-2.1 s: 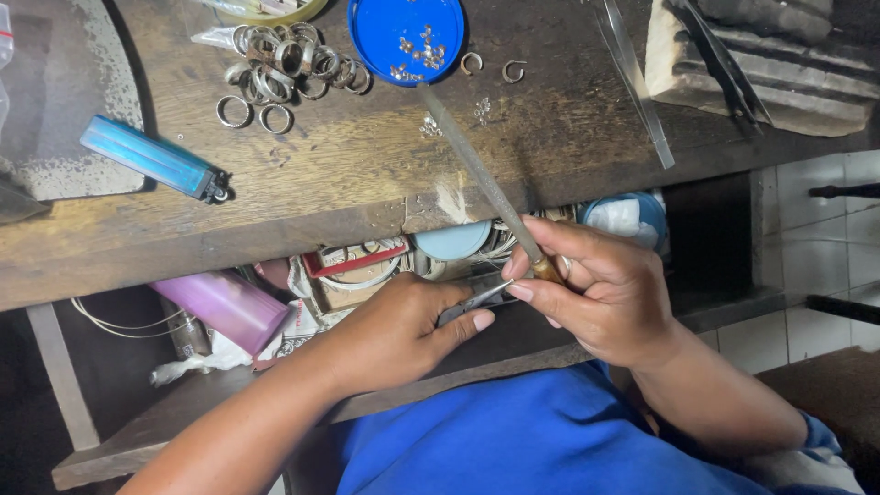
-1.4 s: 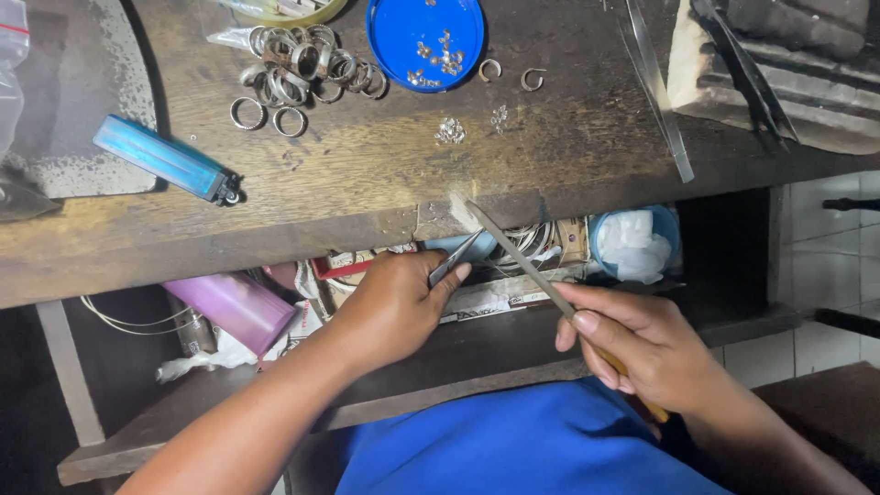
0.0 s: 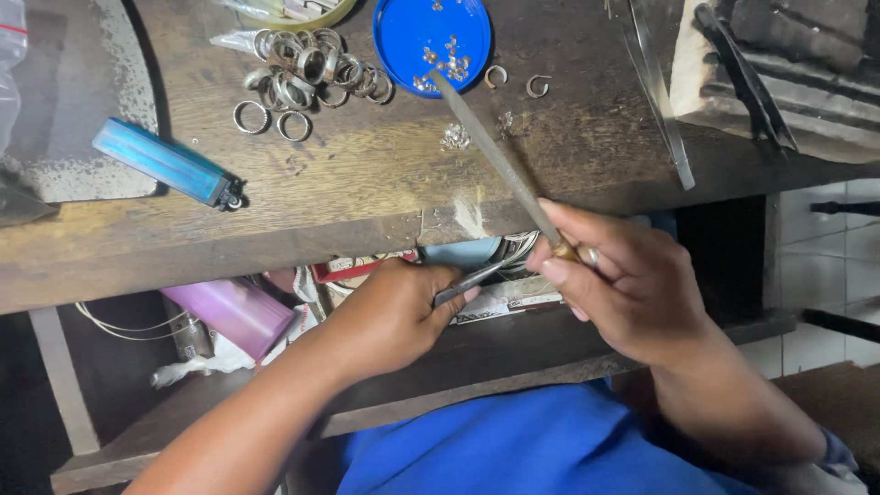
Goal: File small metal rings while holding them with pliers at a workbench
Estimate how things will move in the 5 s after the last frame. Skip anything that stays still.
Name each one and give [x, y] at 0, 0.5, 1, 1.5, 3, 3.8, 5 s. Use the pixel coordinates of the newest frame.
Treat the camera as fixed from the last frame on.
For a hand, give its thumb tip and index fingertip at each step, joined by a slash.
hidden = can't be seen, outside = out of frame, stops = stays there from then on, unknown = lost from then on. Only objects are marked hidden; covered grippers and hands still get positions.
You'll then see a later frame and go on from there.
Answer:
metal file with wooden handle: [517, 186] [489, 233] [488, 227] [487, 232] [548, 280] [535, 272] [554, 287]
needle-nose pliers: [454, 290] [464, 308] [462, 310] [461, 312] [446, 272] stops
left hand: [474, 296]/[458, 304] [476, 319]/[456, 322] [478, 321]/[460, 319] [485, 324]/[470, 320] [465, 276]/[435, 303] stops
right hand: [546, 262]/[545, 205] [519, 295]/[520, 242] [517, 301]/[524, 238] [516, 299]/[524, 241] [585, 310]/[553, 274] [570, 303]/[541, 264] [588, 319]/[562, 279]

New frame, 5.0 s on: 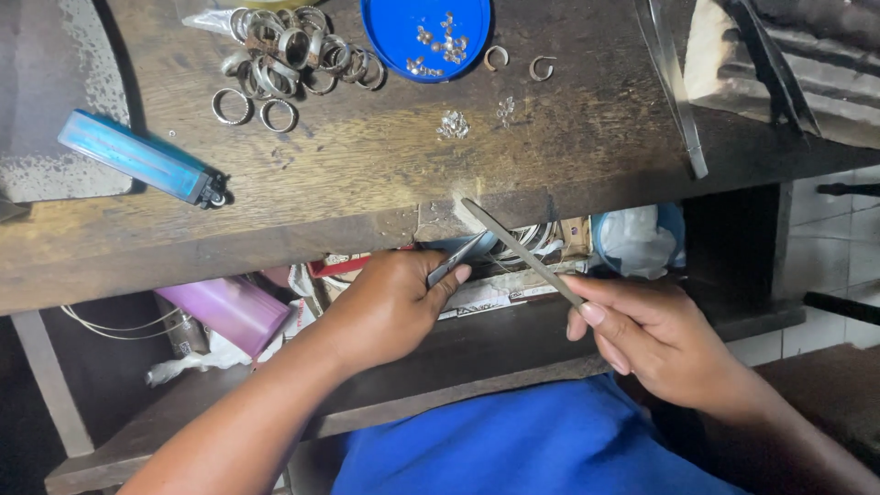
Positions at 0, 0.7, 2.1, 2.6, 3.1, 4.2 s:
metal file with wooden handle: [557, 283] [477, 227] [467, 229] [468, 226] [506, 194] [546, 226]
needle-nose pliers: [445, 267] [452, 305] [451, 307] [452, 305] [443, 277] [451, 291]
left hand: [465, 274]/[432, 303] [477, 319]/[444, 331] [476, 320]/[452, 314] [477, 318]/[446, 317] [463, 284]/[437, 300] [454, 303]/[451, 299]
right hand: [592, 316]/[565, 274] [520, 302]/[516, 236] [511, 290]/[506, 237] [514, 286]/[510, 234] [534, 279]/[535, 215] [563, 296]/[565, 244]

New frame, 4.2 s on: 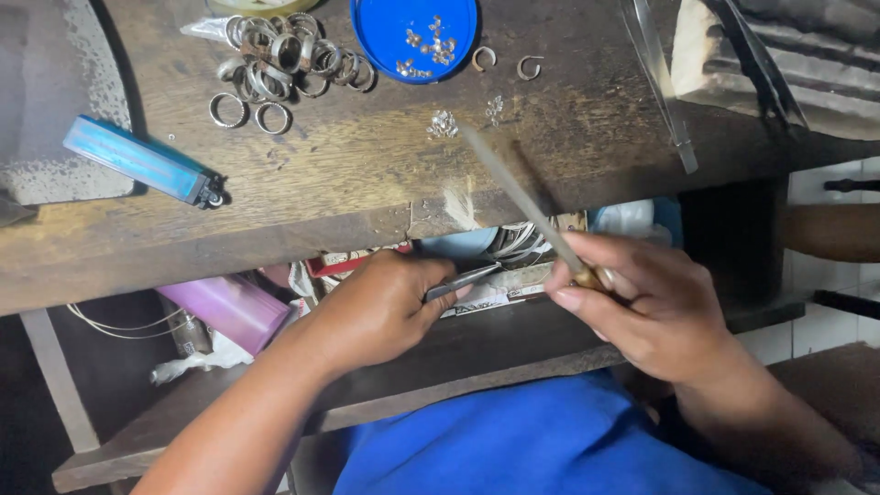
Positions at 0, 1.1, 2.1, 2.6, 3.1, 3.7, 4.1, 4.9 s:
metal file with wooden handle: [539, 220] [481, 198] [539, 279] [465, 206] [464, 204] [464, 212] [463, 211] [523, 229]
needle-nose pliers: [448, 286] [446, 284] [442, 265] [447, 287] [445, 294] [444, 297] [446, 298] [435, 264]
left hand: [451, 298]/[449, 294] [461, 295]/[441, 301] [459, 270]/[435, 296] [465, 300]/[447, 308] [468, 311]/[446, 315] [469, 310]/[442, 316] [468, 311]/[441, 317] [454, 268]/[438, 282]
right hand: [557, 289]/[558, 237] [510, 266]/[511, 210] [573, 313]/[549, 273] [503, 277]/[497, 217] [502, 275]/[501, 216] [507, 277]/[508, 227] [504, 279]/[507, 226] [562, 278]/[541, 231]

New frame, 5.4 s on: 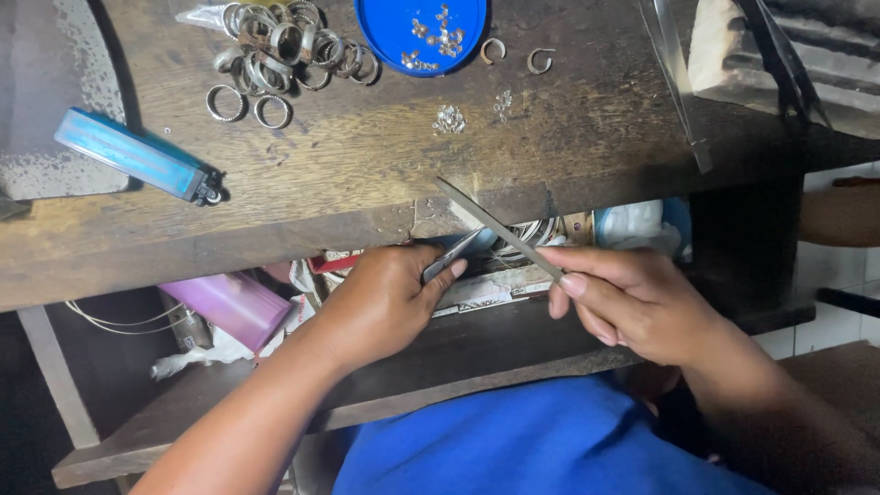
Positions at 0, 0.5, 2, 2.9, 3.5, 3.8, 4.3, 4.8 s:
metal file with wooden handle: [536, 258] [519, 241] [452, 219] [543, 294] [519, 260] [551, 293] [535, 279] [512, 179]
needle-nose pliers: [441, 263] [438, 263] [446, 302] [442, 266] [443, 268] [445, 266] [442, 265] [441, 280]
left hand: [461, 268]/[433, 294] [460, 269]/[427, 298] [472, 315]/[450, 324] [464, 271]/[439, 297] [464, 270]/[441, 296] [462, 269]/[442, 295] [461, 269]/[436, 296] [466, 289]/[438, 307]
right hand: [575, 286]/[542, 249] [558, 264]/[521, 236] [506, 289]/[499, 228] [580, 331]/[550, 286] [557, 302]/[532, 257] [586, 331]/[561, 287] [572, 324]/[549, 280] [555, 268]/[548, 198]

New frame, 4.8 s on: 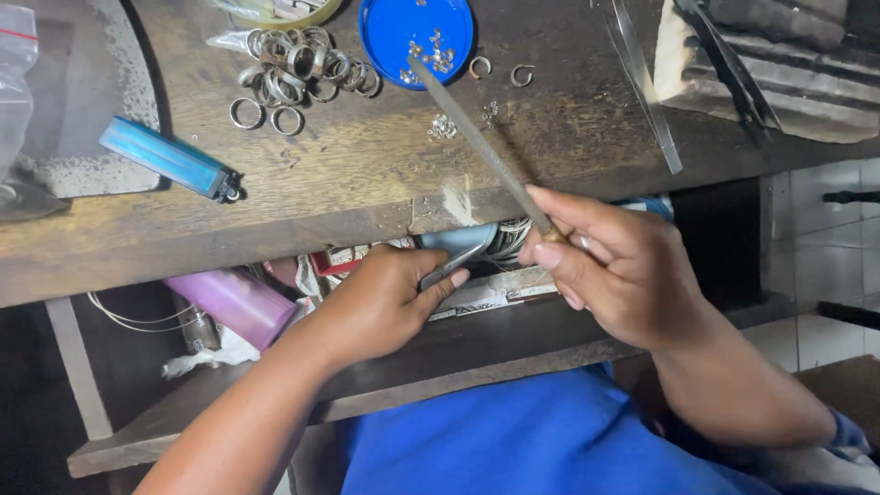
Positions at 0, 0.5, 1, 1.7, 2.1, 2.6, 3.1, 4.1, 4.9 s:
metal file with wooden handle: [503, 175] [464, 215] [469, 211] [491, 185] [562, 268] [533, 258] [481, 190] [569, 123] [565, 99]
needle-nose pliers: [441, 272] [449, 302] [449, 304] [446, 277] [440, 260] [441, 259] [441, 271] [357, 154] [326, 117]
left hand: [464, 279]/[438, 297] [476, 315]/[451, 320] [475, 317]/[456, 319] [464, 286]/[449, 295] [457, 264]/[434, 287] [458, 264]/[431, 291] [461, 282]/[452, 291] [417, 153]/[401, 193] [390, 117]/[401, 160]
right hand: [543, 254]/[535, 191] [506, 294]/[508, 233] [506, 298]/[509, 232] [512, 277]/[519, 202] [598, 295]/[567, 256] [570, 285]/[535, 252] [526, 254]/[509, 195] [560, 164]/[544, 99] [544, 141]/[546, 68]

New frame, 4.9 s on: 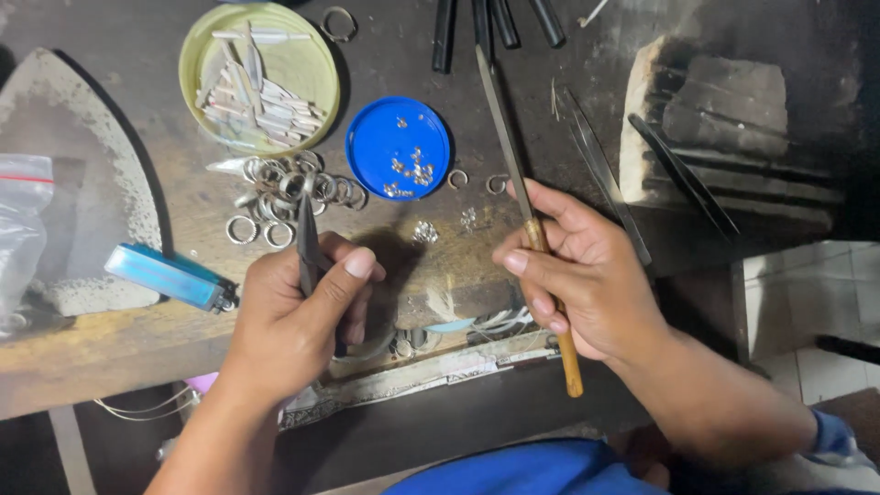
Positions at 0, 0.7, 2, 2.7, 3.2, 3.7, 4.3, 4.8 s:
metal file with wooden handle: [529, 220] [523, 199] [461, 171] [469, 195] [479, 184] [454, 198] [451, 188] [470, 169]
needle-nose pliers: [308, 258] [308, 243] [282, 296] [270, 294] [277, 297] [286, 297] [286, 295] [270, 297]
left hand: [366, 256]/[378, 287] [361, 242]/[363, 277] [337, 277]/[347, 316] [337, 283]/[354, 296] [340, 280]/[354, 304] [343, 282]/[346, 324] [340, 279]/[340, 322] [329, 280]/[344, 308]
right hand: [512, 260]/[512, 188] [512, 261]/[511, 180] [445, 231]/[468, 156] [499, 233]/[485, 190] [504, 227]/[494, 180] [472, 246]/[470, 194] [480, 232]/[472, 188] [487, 219]/[490, 174]

